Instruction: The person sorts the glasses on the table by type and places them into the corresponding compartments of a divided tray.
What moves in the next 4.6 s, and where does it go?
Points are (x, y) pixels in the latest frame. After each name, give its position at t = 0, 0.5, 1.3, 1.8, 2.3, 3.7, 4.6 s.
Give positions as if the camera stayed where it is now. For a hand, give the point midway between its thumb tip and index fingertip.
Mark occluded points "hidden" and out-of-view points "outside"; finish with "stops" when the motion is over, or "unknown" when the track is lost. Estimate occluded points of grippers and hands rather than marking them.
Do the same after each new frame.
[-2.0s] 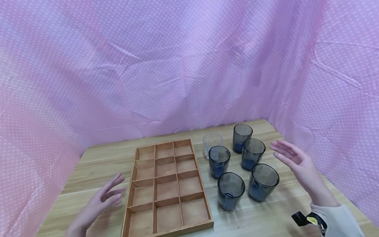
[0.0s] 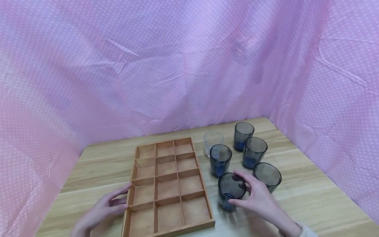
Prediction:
smoky blue glass tumbler: (231, 192) (227, 185) (194, 172) (182, 162) (175, 154) (165, 157) (165, 159)
right hand: (230, 188) (225, 181) (192, 165) (180, 156) (171, 148) (161, 149) (161, 153)

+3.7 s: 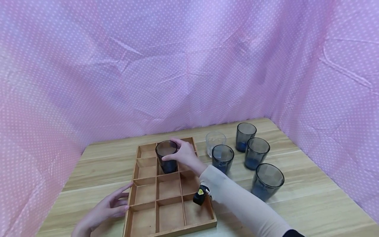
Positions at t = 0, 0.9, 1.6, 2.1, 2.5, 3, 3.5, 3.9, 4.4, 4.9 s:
right hand: (163, 149) (162, 153) (173, 151) (180, 152) (185, 159) (196, 167) (209, 174) (227, 180) (261, 177) (280, 174)

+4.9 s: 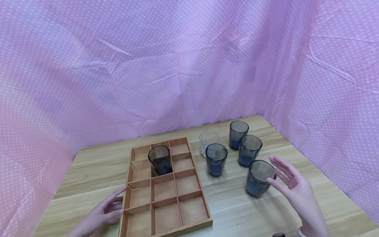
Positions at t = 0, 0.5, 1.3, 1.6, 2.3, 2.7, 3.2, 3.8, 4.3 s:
smoky blue glass tumbler: (260, 178) (260, 178) (260, 178) (260, 178) (252, 177) (240, 175) (221, 170) (204, 161) (195, 154)
right hand: (272, 171) (271, 172) (266, 175) (264, 175) (256, 172) (242, 169) (222, 164) (205, 156) (196, 149)

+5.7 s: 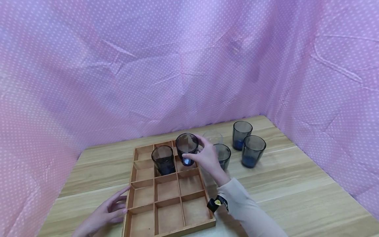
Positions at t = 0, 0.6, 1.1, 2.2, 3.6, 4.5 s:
right hand: (186, 146) (185, 149) (185, 149) (186, 152) (193, 148) (209, 146)

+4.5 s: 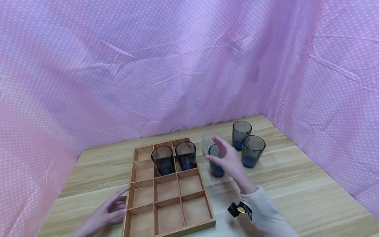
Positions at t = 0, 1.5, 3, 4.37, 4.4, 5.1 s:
smoky blue glass tumbler: (218, 161) (219, 160) (206, 164) (169, 176) (168, 177) (165, 180)
right hand: (209, 147) (221, 155) (206, 158) (167, 172) (167, 172) (163, 176)

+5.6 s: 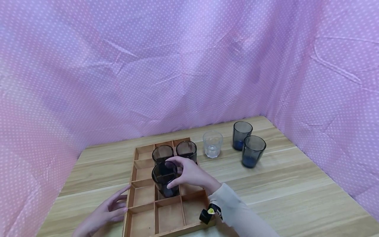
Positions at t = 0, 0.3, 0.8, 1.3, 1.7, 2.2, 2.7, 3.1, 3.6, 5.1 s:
right hand: (163, 176) (163, 177) (163, 178) (168, 175) (181, 172) (197, 170) (218, 157) (236, 145) (255, 139) (253, 145)

